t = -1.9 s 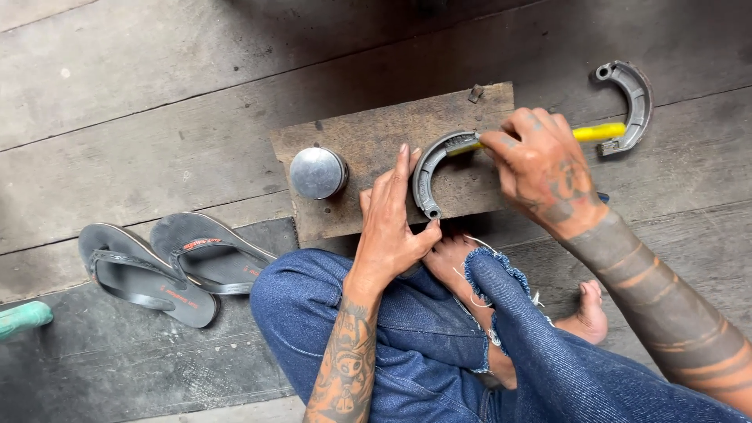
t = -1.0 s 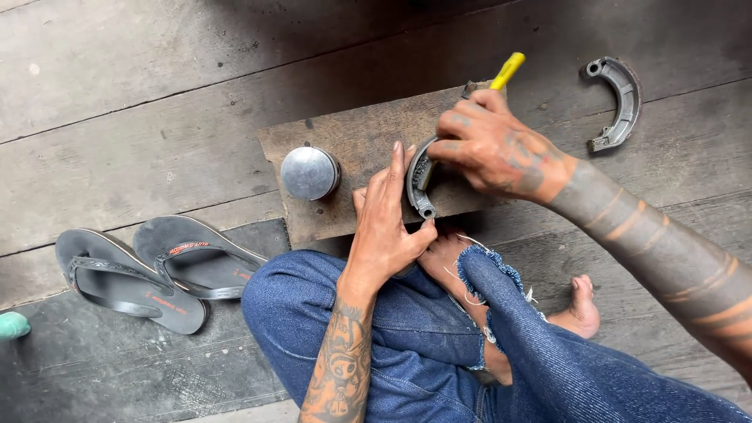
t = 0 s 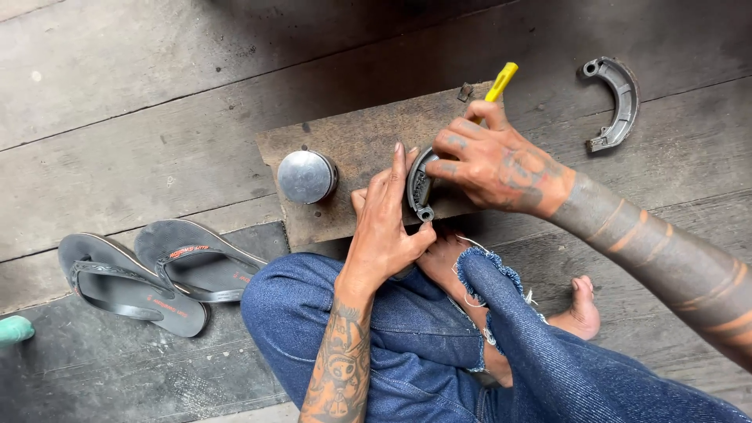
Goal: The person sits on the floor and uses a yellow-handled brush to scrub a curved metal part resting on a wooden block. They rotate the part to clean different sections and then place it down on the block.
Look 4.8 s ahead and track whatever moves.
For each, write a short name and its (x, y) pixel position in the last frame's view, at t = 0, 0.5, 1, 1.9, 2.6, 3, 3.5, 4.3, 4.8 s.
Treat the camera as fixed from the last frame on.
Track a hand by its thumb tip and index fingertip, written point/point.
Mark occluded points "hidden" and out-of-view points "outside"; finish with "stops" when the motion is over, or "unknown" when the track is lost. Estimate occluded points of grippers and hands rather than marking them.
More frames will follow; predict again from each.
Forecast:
yellow-handled wire brush: (470, 129) (479, 120) (495, 116) (504, 130) (507, 139) (517, 136) (502, 131) (495, 107) (504, 133)
curved metal brake shoe: (418, 167) (417, 166) (422, 162) (429, 155) (442, 137) (443, 136) (439, 145) (434, 148) (440, 144)
left hand: (427, 233)/(399, 145) (428, 230)/(401, 145) (427, 232)/(401, 144) (430, 213)/(392, 136) (420, 187)/(381, 131) (425, 180)/(392, 131) stops
right hand: (438, 165)/(441, 173) (451, 154)/(447, 164) (449, 148)/(463, 147) (454, 156)/(449, 156) (452, 143)/(460, 139) (459, 137)/(464, 137) (443, 145)/(458, 149) (458, 157)/(465, 153) (449, 149)/(465, 156)

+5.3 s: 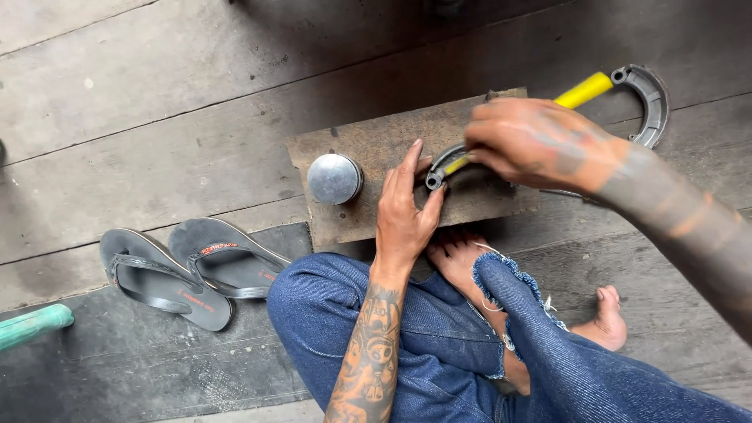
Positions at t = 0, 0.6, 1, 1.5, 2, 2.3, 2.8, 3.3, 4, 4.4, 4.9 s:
yellow-handled wire brush: (529, 123) (527, 194) (516, 197) (522, 190) (519, 135) (535, 154) (506, 121) (571, 130) (515, 224) (487, 207) (524, 195)
curved metal brake shoe: (462, 150) (477, 149) (477, 150) (477, 153) (467, 156) (470, 154) (449, 166) (482, 202) (452, 229) (450, 228) (428, 234)
left hand: (442, 185)/(419, 142) (446, 192)/(426, 140) (444, 193)/(424, 140) (443, 193)/(425, 141) (440, 193)/(425, 141) (442, 192)/(425, 141) (440, 192)/(423, 141) (446, 184)/(427, 150) (434, 187)/(431, 168) (427, 187)/(421, 170) (425, 185)/(429, 169)
right hand: (478, 157)/(484, 153) (481, 185)/(484, 182) (476, 187)/(477, 193) (479, 182)/(484, 190) (472, 157)/(477, 166) (485, 164)/(484, 170) (481, 167)/(473, 169) (568, 132)/(572, 122) (493, 193)/(484, 174) (462, 189)/(457, 176) (486, 213)/(468, 212)

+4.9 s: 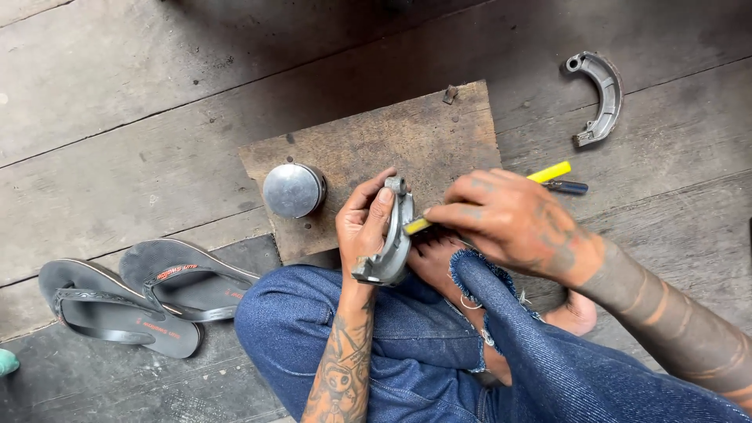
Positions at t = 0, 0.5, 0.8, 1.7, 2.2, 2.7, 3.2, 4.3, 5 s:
yellow-handled wire brush: (488, 197) (520, 176) (510, 176) (499, 179) (530, 164) (480, 180) (464, 197) (484, 167) (490, 170)
curved metal brake shoe: (396, 241) (403, 238) (398, 236) (395, 246) (383, 244) (395, 255) (391, 257) (396, 245) (398, 246)
left hand: (389, 190)/(392, 173) (405, 193)/(409, 177) (395, 194)/(402, 183) (398, 197)/(408, 194) (394, 200)/(401, 199) (403, 209)/(410, 197) (406, 210)/(416, 197) (402, 191)/(404, 177) (405, 191)/(408, 175)
right hand: (451, 218)/(433, 218) (467, 192)/(453, 193) (464, 199)/(443, 191) (455, 208)/(433, 203) (474, 178)/(467, 170) (441, 228)/(440, 228) (436, 245)/(413, 243) (443, 208)/(437, 211) (444, 207)/(443, 215)

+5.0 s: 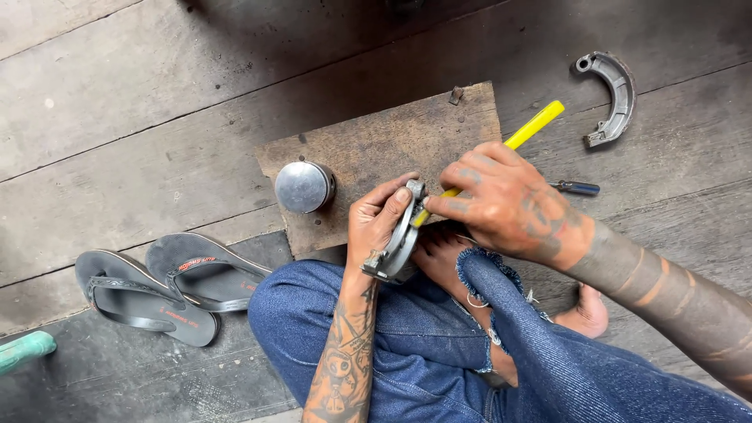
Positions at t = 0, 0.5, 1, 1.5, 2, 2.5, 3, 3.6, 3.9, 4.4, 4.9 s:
yellow-handled wire brush: (489, 166) (485, 157) (466, 199) (477, 185) (463, 209) (481, 212) (476, 199) (510, 175) (464, 201) (510, 175) (491, 161)
left hand: (408, 187)/(412, 172) (406, 190)/(411, 175) (395, 185)/(401, 171) (412, 196)/(425, 189) (401, 191)/(409, 180) (399, 186)/(409, 175) (400, 188)/(409, 177) (387, 184)/(398, 175) (391, 186)/(396, 175) (372, 183)/(377, 170) (376, 186)/(380, 171)
right hand: (444, 202)/(444, 210) (446, 196)/(446, 206) (418, 235)/(400, 227) (441, 217)/(423, 218) (424, 236)/(406, 236) (431, 242)/(412, 230) (434, 226)/(421, 230) (457, 188)/(453, 190) (419, 225)/(415, 230) (457, 195)/(443, 193) (431, 187)/(421, 184)

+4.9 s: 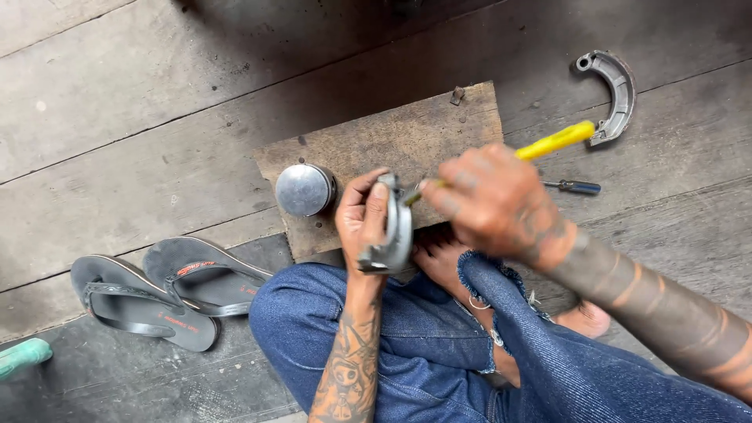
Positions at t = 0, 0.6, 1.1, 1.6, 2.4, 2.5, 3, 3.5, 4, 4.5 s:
yellow-handled wire brush: (499, 163) (470, 188) (497, 182) (471, 199) (516, 169) (486, 190) (513, 160) (473, 209) (479, 209) (499, 183)
curved metal brake shoe: (396, 241) (391, 243) (391, 241) (392, 244) (390, 253) (390, 257) (391, 260) (397, 246) (400, 234) (399, 181)
left hand: (381, 188)/(385, 173) (383, 188)/(389, 176) (379, 187)/(384, 177) (387, 190)/(393, 179) (390, 192)/(402, 180) (393, 195)/(405, 184) (400, 203)/(413, 190) (426, 203)/(434, 202) (432, 198)/(446, 198) (409, 195)/(377, 158)
right hand: (438, 190)/(428, 187) (429, 229)/(416, 222) (457, 202)/(448, 196) (432, 242)/(416, 229) (469, 182)/(465, 176) (444, 209)/(436, 205) (467, 185)/(456, 181) (450, 242)/(441, 198) (450, 244)/(459, 217) (448, 208)/(454, 185)

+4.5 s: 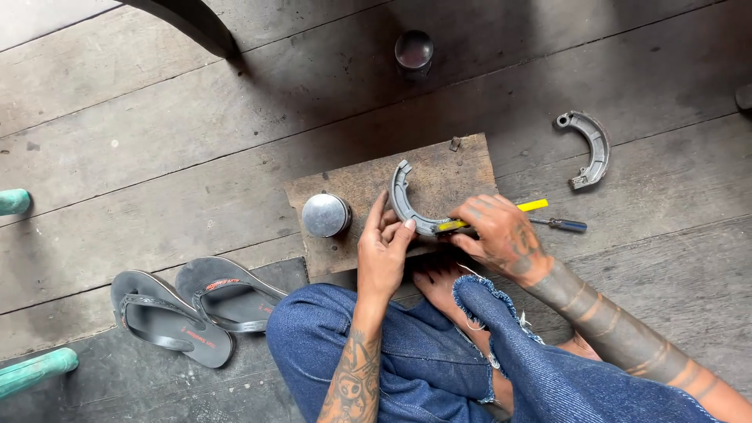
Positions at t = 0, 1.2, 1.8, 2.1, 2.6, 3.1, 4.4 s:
yellow-handled wire brush: (491, 216) (557, 245) (546, 251) (541, 254) (532, 258) (487, 246) (498, 241)
curved metal brake shoe: (405, 211) (408, 222) (401, 214) (394, 201) (403, 189) (412, 211) (424, 220)
left hand: (413, 223)/(387, 193) (423, 215)/(396, 181) (412, 206)/(394, 176) (401, 194)/(386, 166) (406, 181)/(388, 150) (405, 178)/(377, 144) (407, 186)/(397, 144)
right hand: (447, 236)/(453, 218) (548, 253)/(530, 234) unknown

